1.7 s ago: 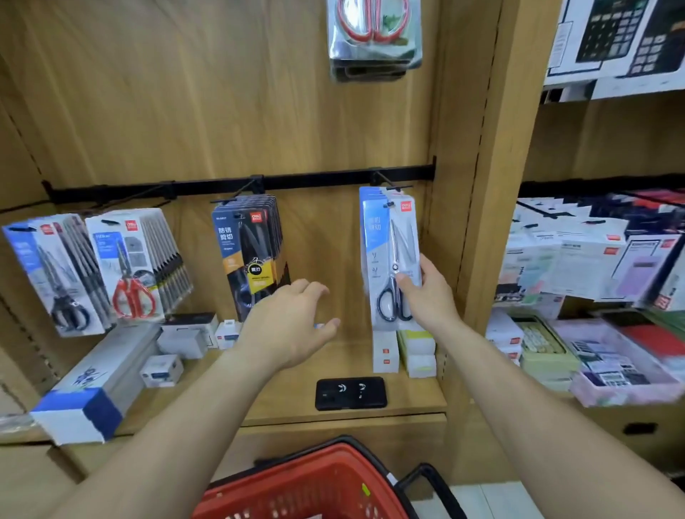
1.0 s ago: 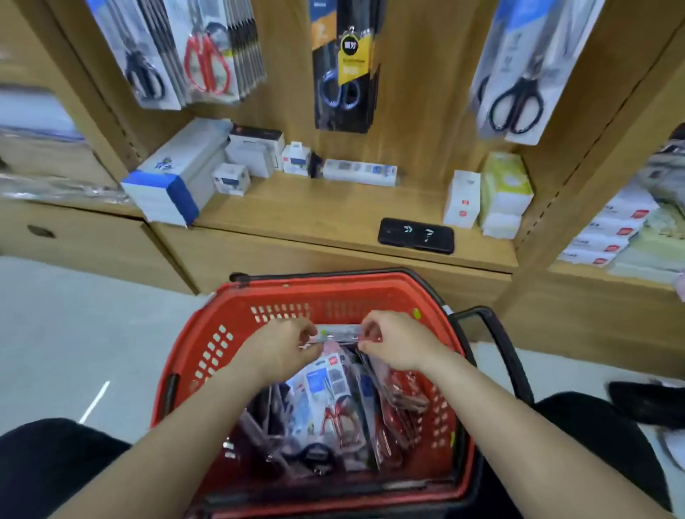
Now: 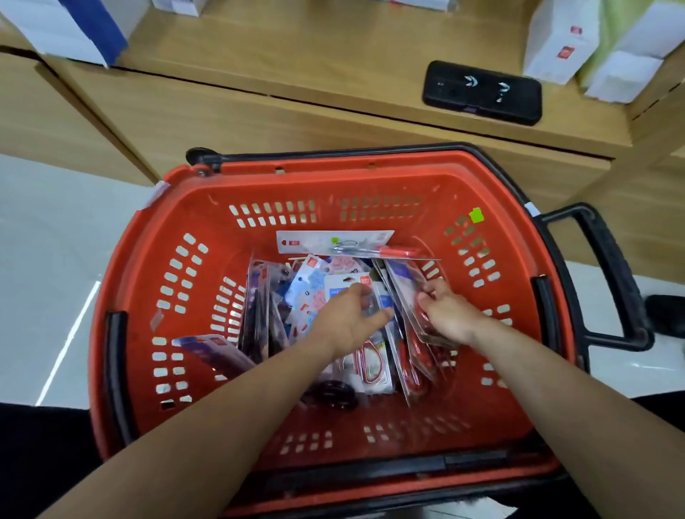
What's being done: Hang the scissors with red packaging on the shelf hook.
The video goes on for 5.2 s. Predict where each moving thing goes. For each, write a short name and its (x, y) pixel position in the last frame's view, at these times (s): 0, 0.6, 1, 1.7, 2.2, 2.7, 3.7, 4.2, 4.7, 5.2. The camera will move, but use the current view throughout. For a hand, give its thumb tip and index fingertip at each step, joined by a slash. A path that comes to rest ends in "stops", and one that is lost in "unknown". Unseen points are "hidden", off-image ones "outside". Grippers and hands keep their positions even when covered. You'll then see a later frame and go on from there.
red-handled scissors in white and blue pack: (412, 300) (399, 314) (389, 314) (374, 324) (320, 317) (314, 269) (344, 225) (380, 218) (374, 151) hidden
red-handled scissors in white and blue pack: hidden hidden hidden hidden hidden hidden (279, 251) (264, 233) (216, 131) hidden
left hand: (391, 310)/(368, 291) (387, 310)/(369, 299) (379, 311)/(359, 299) (377, 314)/(355, 300) (327, 328)/(321, 299) (329, 285)/(316, 253) (303, 250)/(288, 232) (279, 228)/(248, 215) (232, 115)/(194, 100) unknown
right hand: (417, 293)/(424, 288) (391, 321)/(408, 317) (395, 298)/(408, 294) (377, 310)/(404, 304) (327, 316)/(336, 296) (337, 289)/(337, 253) (371, 255)/(360, 264) (402, 243)/(394, 240) (414, 190)/(398, 180) outside

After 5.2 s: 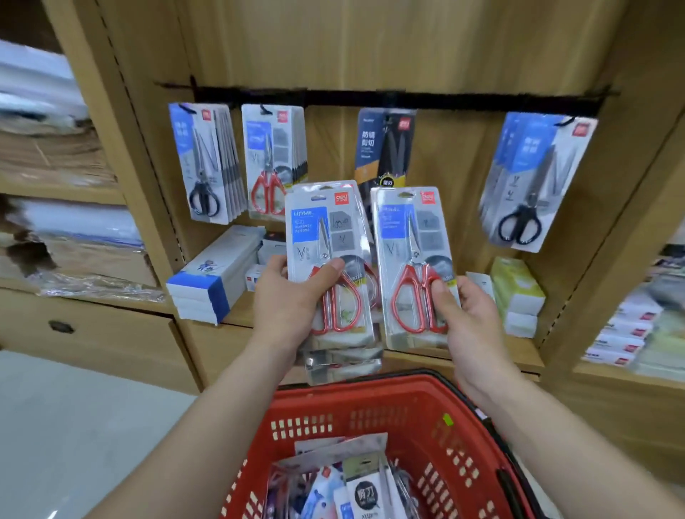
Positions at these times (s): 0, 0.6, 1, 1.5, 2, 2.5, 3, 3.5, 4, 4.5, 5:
red-handled scissors in white and blue pack: (414, 266) outside outside outside outside (270, 161) (236, 157) (216, 161) stops
red-handled scissors in white and blue pack: (327, 265) (454, 5) outside outside outside (200, 225) (194, 263) (196, 270) (198, 271) (242, 246) (253, 234)
left hand: (339, 260)/(319, 253) outside/(430, 7) outside outside outside (214, 222)/(199, 219) (209, 261)/(195, 259) (211, 265)/(198, 264) (194, 263)/(202, 264) (210, 264)/(206, 264) (204, 271)/(198, 272)
right hand: (431, 279)/(423, 289) outside outside outside outside (308, 200)/(318, 193) (291, 178)/(299, 171) (277, 205)/(294, 197) (238, 279)/(228, 274) (265, 265)/(254, 270) (273, 254)/(266, 259)

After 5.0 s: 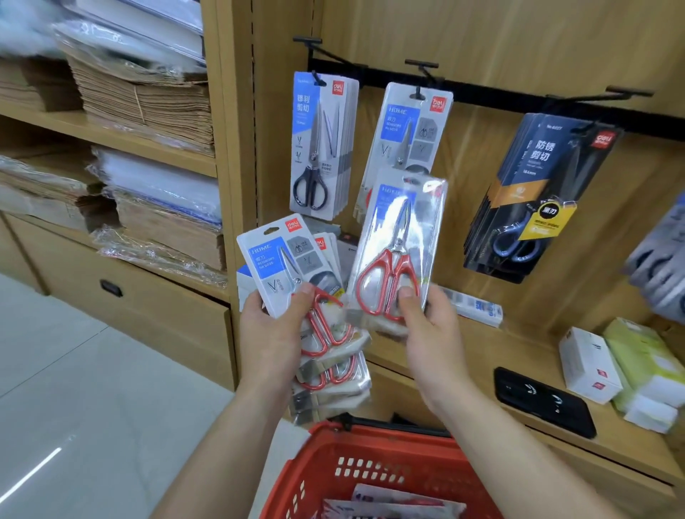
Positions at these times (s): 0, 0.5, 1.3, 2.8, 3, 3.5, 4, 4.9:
red-handled scissors in white and blue pack: (397, 253) (416, 156) (406, 159) hidden hidden hidden hidden hidden
red-handled scissors in white and blue pack: (303, 291) (300, 287) (301, 291) (406, 159) (406, 159) (406, 159) (406, 159) hidden
red-handled scissors in white and blue pack: hidden hidden hidden (303, 304) (308, 305) (340, 285) (371, 266) (419, 155)
left hand: (311, 283)/(299, 281) (307, 278)/(295, 276) (304, 282)/(299, 278) (296, 278)/(281, 275) (301, 280)/(289, 278) (289, 279)/(295, 280) (288, 287)/(282, 280) (289, 283)/(282, 277)
right hand: (403, 280)/(390, 283) (429, 187)/(420, 195) (319, 320)/(322, 306) (413, 224)/(437, 222) (363, 296)/(367, 290) (358, 302)/(353, 312) (393, 280)/(390, 288) (438, 174)/(437, 183)

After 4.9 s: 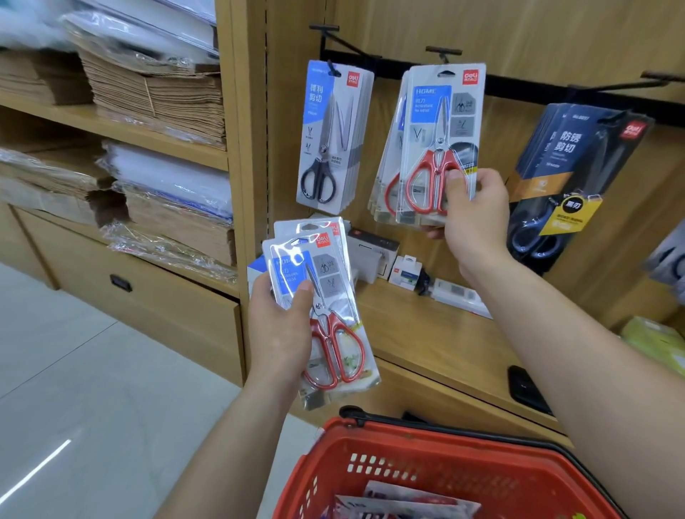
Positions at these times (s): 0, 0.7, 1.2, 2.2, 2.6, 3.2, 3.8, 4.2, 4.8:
red-handled scissors in white and blue pack: (441, 146) (429, 151) (422, 148) (426, 145) (426, 145) (426, 145) hidden hidden hidden
red-handled scissors in white and blue pack: (320, 312) (322, 311) (323, 309) (326, 299) (339, 309) (391, 273) (419, 153) (420, 155) (420, 145)
red-handled scissors in white and blue pack: hidden hidden hidden hidden hidden (336, 299) (326, 287) (325, 287) (335, 290)
left hand: (304, 278)/(296, 272) (305, 279)/(298, 273) (305, 278)/(298, 271) (312, 272)/(306, 265) (325, 277)/(320, 275) (322, 284)/(313, 273) (310, 270)/(296, 256) (310, 269)/(298, 259) (322, 275)/(310, 261)
right hand: (458, 167)/(456, 176) (433, 181)/(430, 193) (399, 197)/(436, 138) (384, 210)/(388, 199) (350, 310)/(357, 290) (405, 270)/(402, 274) (432, 155)/(437, 160) (438, 153)/(443, 160) (391, 229)/(397, 231)

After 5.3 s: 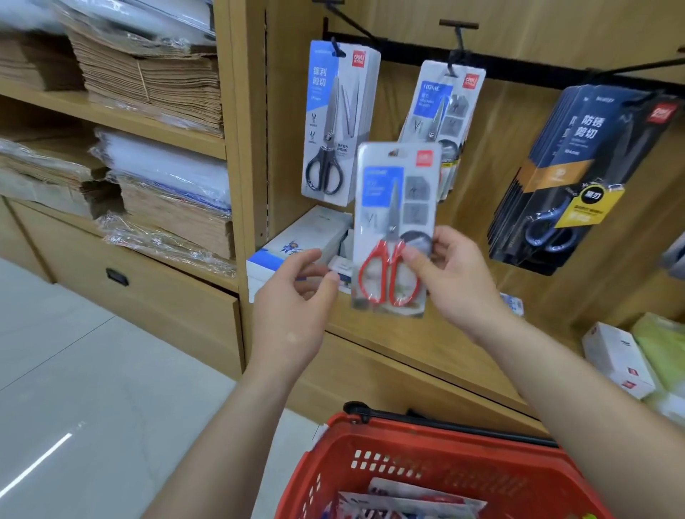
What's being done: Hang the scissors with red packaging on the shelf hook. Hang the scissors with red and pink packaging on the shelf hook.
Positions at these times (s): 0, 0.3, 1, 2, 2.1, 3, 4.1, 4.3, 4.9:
red-handled scissors in white and blue pack: (394, 229) (443, 135) (446, 135) hidden hidden hidden hidden hidden hidden
left hand: (330, 270)/(322, 250) (343, 280)/(329, 258) (357, 304)/(351, 292) outside outside outside outside outside outside
right hand: (402, 247)/(405, 238) (449, 150)/(448, 152) (445, 185)/(470, 172) outside outside outside outside outside outside

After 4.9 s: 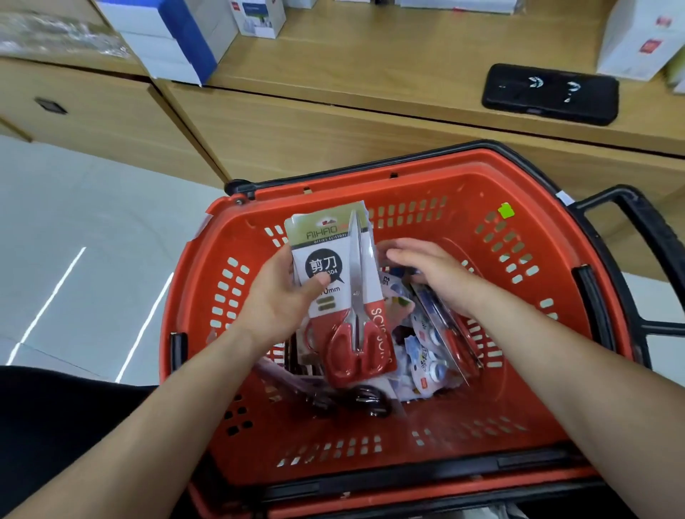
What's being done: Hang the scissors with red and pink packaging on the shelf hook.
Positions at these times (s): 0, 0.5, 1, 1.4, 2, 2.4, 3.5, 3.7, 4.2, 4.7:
scissors in red, white and gold pack: (342, 294) (369, 311) (428, 269) (401, 242) (402, 229) (467, 214) hidden hidden hidden hidden
white and blue scissors pack bunched with a pink pack: hidden (323, 311) (376, 265) (352, 245) (332, 228) (326, 209) hidden hidden hidden hidden
left hand: (324, 277)/(323, 254) (360, 264)/(343, 234) (357, 265)/(352, 221) (356, 249)/(359, 206) (342, 222)/(335, 204) (333, 193)/(319, 173) unknown
right hand: (377, 250)/(373, 251) (386, 290)/(385, 263) (445, 252)/(434, 239) (422, 245)/(405, 228) (422, 227)/(420, 213) (467, 214)/(467, 165) unknown

